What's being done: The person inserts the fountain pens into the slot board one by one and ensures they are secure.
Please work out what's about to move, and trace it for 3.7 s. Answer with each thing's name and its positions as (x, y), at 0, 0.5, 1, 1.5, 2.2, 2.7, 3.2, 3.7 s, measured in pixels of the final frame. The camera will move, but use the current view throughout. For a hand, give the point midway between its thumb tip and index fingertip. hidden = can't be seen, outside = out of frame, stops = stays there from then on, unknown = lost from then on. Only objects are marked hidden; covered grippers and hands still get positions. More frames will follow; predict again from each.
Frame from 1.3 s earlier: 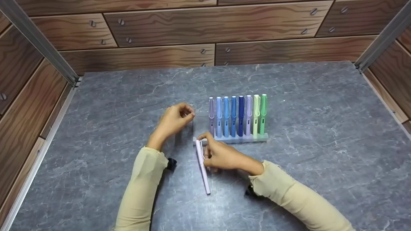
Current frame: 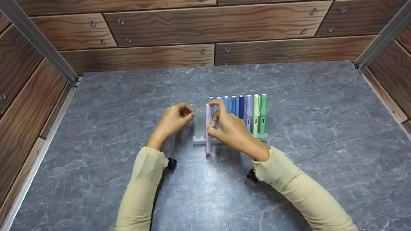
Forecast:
pale lilac fountain pen: (208, 128) (208, 122) (207, 117) stops
right hand: (216, 120) (216, 114) (215, 110) (213, 110) (212, 113) (211, 113) (211, 112) (218, 107)

